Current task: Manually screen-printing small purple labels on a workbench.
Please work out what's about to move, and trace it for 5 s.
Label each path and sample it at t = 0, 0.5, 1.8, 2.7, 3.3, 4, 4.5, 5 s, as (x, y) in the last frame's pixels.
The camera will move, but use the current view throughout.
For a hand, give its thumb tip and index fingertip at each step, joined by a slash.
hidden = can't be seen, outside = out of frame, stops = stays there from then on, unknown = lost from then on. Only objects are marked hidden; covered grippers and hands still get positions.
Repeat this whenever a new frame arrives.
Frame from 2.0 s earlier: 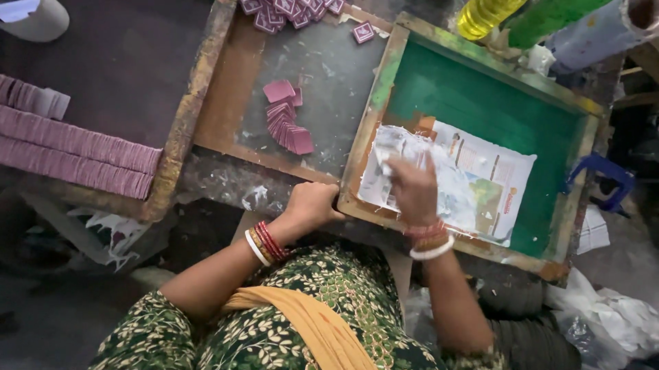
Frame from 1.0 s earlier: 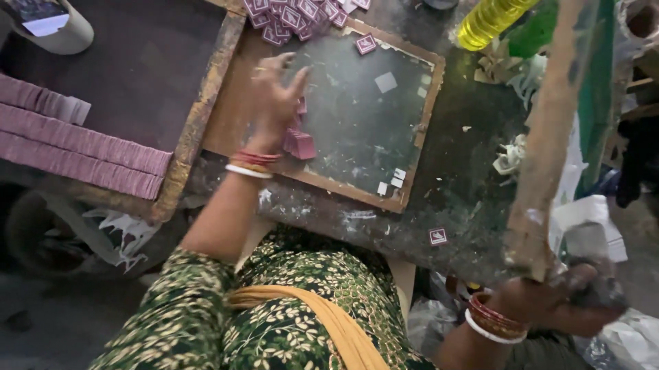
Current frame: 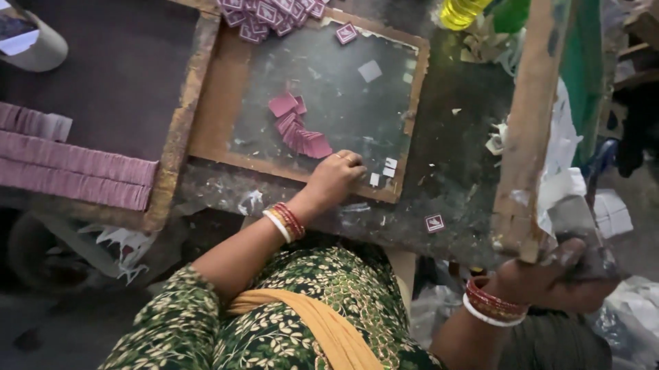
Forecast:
wooden printing screen with green mesh: (556, 113) (567, 124) (528, 110) (550, 116) (546, 115) (541, 120) (566, 121) (491, 123)
small ink-covered squeegee: (575, 221) (582, 226) (526, 212) (578, 224) (563, 212) (560, 215) (605, 229) (457, 212)
small purple label: (355, 161) (384, 167) (382, 161) hidden hidden hidden hidden hidden
small purple label: (321, 147) (321, 147) (321, 147) (352, 163) (379, 165) (386, 165) (382, 164) (380, 164)
left hand: (355, 174)/(361, 169) (380, 181)/(387, 176) (378, 188)/(379, 182) (349, 162)/(352, 158) (375, 186)/(380, 180) (391, 190)/(402, 179) (381, 176)/(382, 174) (366, 203)/(366, 212)
right hand: (577, 243)/(594, 245) (581, 253)/(597, 249) (495, 222)/(502, 215) (574, 252)/(590, 249) (563, 241)/(575, 243) (538, 233)/(546, 225) (599, 258)/(615, 255) (452, 207)/(460, 200)

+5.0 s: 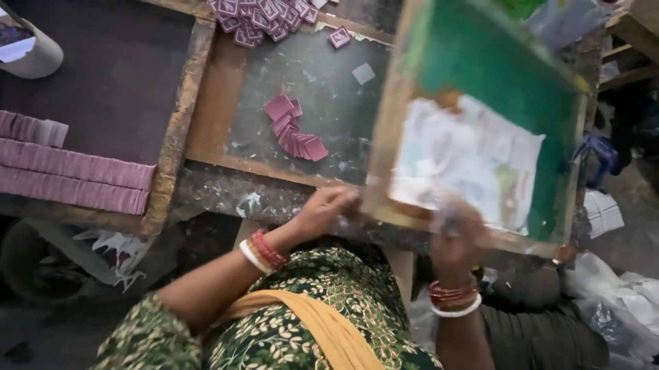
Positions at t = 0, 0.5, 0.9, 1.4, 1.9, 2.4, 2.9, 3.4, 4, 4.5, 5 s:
wooden printing screen with green mesh: (479, 125) (456, 137) (482, 120) (545, 118) (544, 118) (549, 121) (461, 131) (446, 132) (450, 132) (500, 112) (533, 111)
small ink-covered squeegee: (448, 214) (374, 170) (465, 208) (583, 229) (579, 224) (578, 224) (399, 191) (391, 190) (364, 182) (504, 210) (568, 226)
small purple label: (373, 168) (370, 169) (368, 169) (338, 61) hidden hidden hidden hidden hidden hidden hidden
small purple label: (316, 150) (316, 150) (316, 150) (316, 150) (342, 167) (375, 170) hidden hidden hidden (365, 169) hidden
small purple label: hidden hidden hidden hidden (311, 150) (311, 150) (311, 150) (311, 150) (311, 150) (311, 150) (334, 157)
left hand: (359, 206)/(360, 216) (330, 217)/(320, 203) (365, 223)/(364, 212) (333, 107)/(328, 107) (341, 178)/(348, 172) (373, 182)/(376, 179) (343, 203)/(336, 195) (338, 218)/(327, 196) (333, 220)/(320, 198) (367, 175)/(364, 174) (324, 141)/(314, 133)
right hand: (443, 209)/(451, 202) (378, 183)/(368, 172) (427, 217)/(434, 207) (580, 256)/(585, 255) (577, 253)/(597, 256) (577, 253)/(597, 245) (412, 196)/(412, 187) (396, 190)/(391, 180) (371, 193)/(359, 181) (495, 231)/(507, 224) (562, 250)/(574, 251)

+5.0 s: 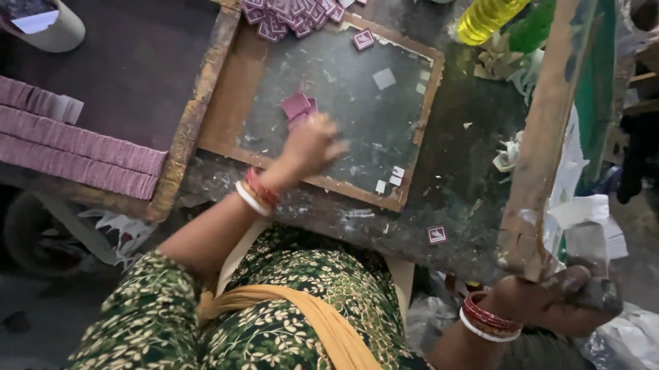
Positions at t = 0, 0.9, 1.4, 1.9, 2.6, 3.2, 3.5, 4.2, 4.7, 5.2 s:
wooden printing screen with green mesh: (561, 128) (573, 138) (476, 147) (470, 146) (582, 137) (582, 136) (578, 144) (482, 143) (470, 148) (544, 125)
small ink-covered squeegee: (587, 247) (590, 239) (400, 198) (380, 201) (607, 255) (608, 249) (607, 243) (406, 199) (381, 192) (559, 236)
small purple label: (348, 158) (386, 172) hidden hidden (382, 118) hidden hidden hidden hidden hidden
small purple label: hidden (324, 148) (324, 148) (324, 148) (340, 160) (354, 170) (385, 172) hidden hidden (383, 170)
left hand: (342, 142)/(333, 132) (383, 184)/(389, 182) (359, 216)/(343, 204) (342, 219)/(333, 198) (366, 120)/(360, 114) (355, 181)/(359, 178) (384, 184)/(384, 182) (359, 213)/(344, 202) (341, 218)/(333, 197) (375, 171)/(376, 171)
right hand: (580, 271)/(590, 272) (590, 270)/(606, 264) (404, 199)/(405, 190) (381, 216)/(376, 199) (604, 284)/(613, 284) (605, 283)/(638, 281) (611, 276)/(620, 274) (412, 203)/(414, 193) (383, 204)/(376, 188) (549, 259)/(563, 251)

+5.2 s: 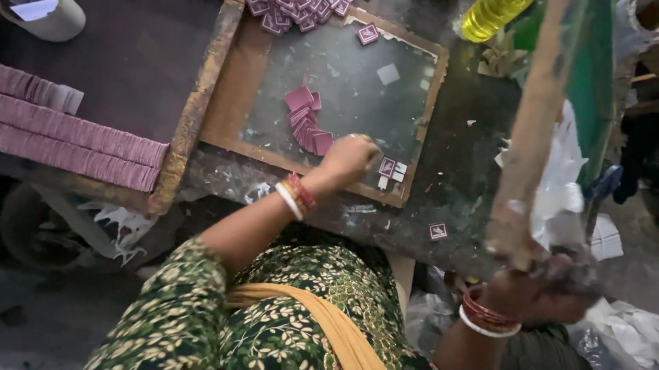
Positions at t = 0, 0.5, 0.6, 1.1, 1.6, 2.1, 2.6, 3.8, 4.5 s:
wooden printing screen with green mesh: (556, 125) (587, 137) (585, 137) (588, 140) (583, 135) (474, 145) (478, 141) (588, 130) (577, 135)
small ink-covered squeegee: (566, 238) (616, 250) (611, 250) (610, 245) (590, 236) (403, 152) (415, 210) (609, 242) (588, 237)
small purple label: (323, 143) (323, 143) (334, 146) (384, 159) (392, 166) hidden hidden hidden hidden
small purple label: hidden hidden hidden (326, 144) (326, 144) (326, 144) (326, 144) (351, 160) (389, 168)
left hand: (380, 167)/(380, 168) (336, 121)/(326, 110) (337, 154)/(329, 143) (381, 177)/(387, 172) (387, 193)/(394, 188) (348, 211)/(333, 196) (363, 228)/(347, 213) (348, 166)/(351, 161) (384, 188)/(390, 184)
right hand: (557, 262)/(570, 252) (612, 281)/(628, 281) (606, 281)/(624, 280) (607, 273)/(637, 270) (584, 257)/(590, 250) (400, 158)/(401, 154) (409, 218)/(413, 207) (605, 271)/(617, 271) (587, 267)/(591, 260)

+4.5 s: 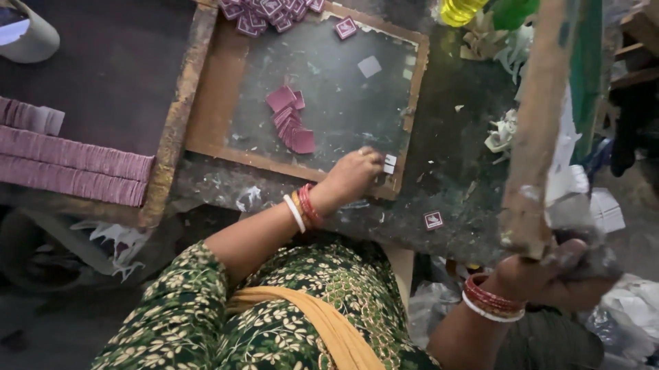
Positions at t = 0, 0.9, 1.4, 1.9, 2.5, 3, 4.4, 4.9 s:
wooden printing screen with green mesh: (556, 113) (459, 131) (542, 100) (562, 103) (562, 114) (533, 108) (568, 98) (561, 102)
small ink-covered squeegee: (575, 216) (372, 194) (562, 212) (593, 224) (590, 220) (530, 205) (598, 221) (593, 232)
small purple label: (303, 141) (303, 141) (303, 141) (334, 149) (373, 159) (376, 157) (373, 160) hidden
small purple label: hidden hidden hidden hidden (302, 141) (302, 141) (302, 141) (305, 155)
left hand: (373, 182)/(379, 177) (336, 213)/(324, 198) (371, 151)/(371, 144) (317, 144)/(307, 128) (368, 169)/(374, 165) (375, 214)/(376, 206) (369, 148)/(366, 142) (308, 161)/(303, 151)
right hand: (575, 246)/(580, 239) (377, 209)/(367, 193) (564, 244)/(572, 239) (593, 254)/(604, 256) (589, 247)/(598, 244) (528, 223)/(531, 218) (595, 251)/(602, 246) (585, 264)/(605, 259)

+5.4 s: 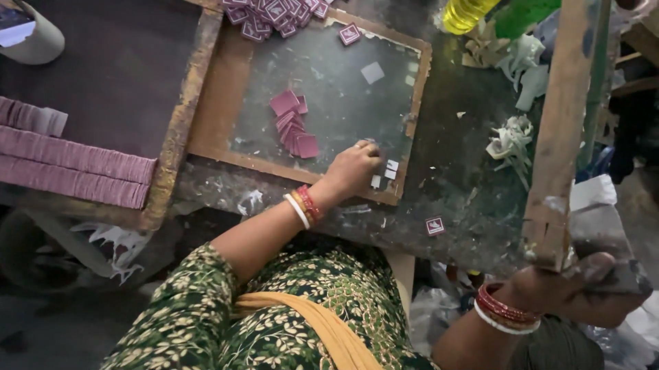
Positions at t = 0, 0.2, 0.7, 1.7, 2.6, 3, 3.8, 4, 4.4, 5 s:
wooden printing screen with green mesh: (575, 121) (573, 118) (495, 113) (523, 112) (566, 110) (573, 113) (469, 133) (466, 133) (464, 135) (524, 107)
small ink-covered squeegee: (601, 228) (601, 227) (475, 203) (519, 216) (596, 225) (595, 220) (431, 185) (400, 192) (385, 139) (532, 207)
small purple label: (374, 151) (379, 163) (377, 159) (377, 159) hidden hidden hidden hidden hidden hidden
small purple label: (308, 146) (308, 146) (308, 146) (308, 146) (332, 152) (382, 159) hidden hidden hidden (378, 163)
left hand: (372, 172)/(375, 169) (374, 178)/(378, 172) (363, 199)/(372, 197) (378, 202)/(392, 188) (335, 158)/(334, 155) (378, 173)/(384, 167) (349, 209)/(333, 192) (345, 211)/(330, 191) (345, 214)/(330, 194) (379, 173)/(379, 165)
right hand: (604, 258)/(610, 256) (601, 259)/(605, 256) (464, 213)/(469, 204) (501, 230)/(509, 221) (593, 250)/(601, 246) (594, 251)/(597, 245) (432, 192)/(436, 180) (396, 192)/(401, 181) (384, 152)/(379, 138) (523, 228)/(539, 219)

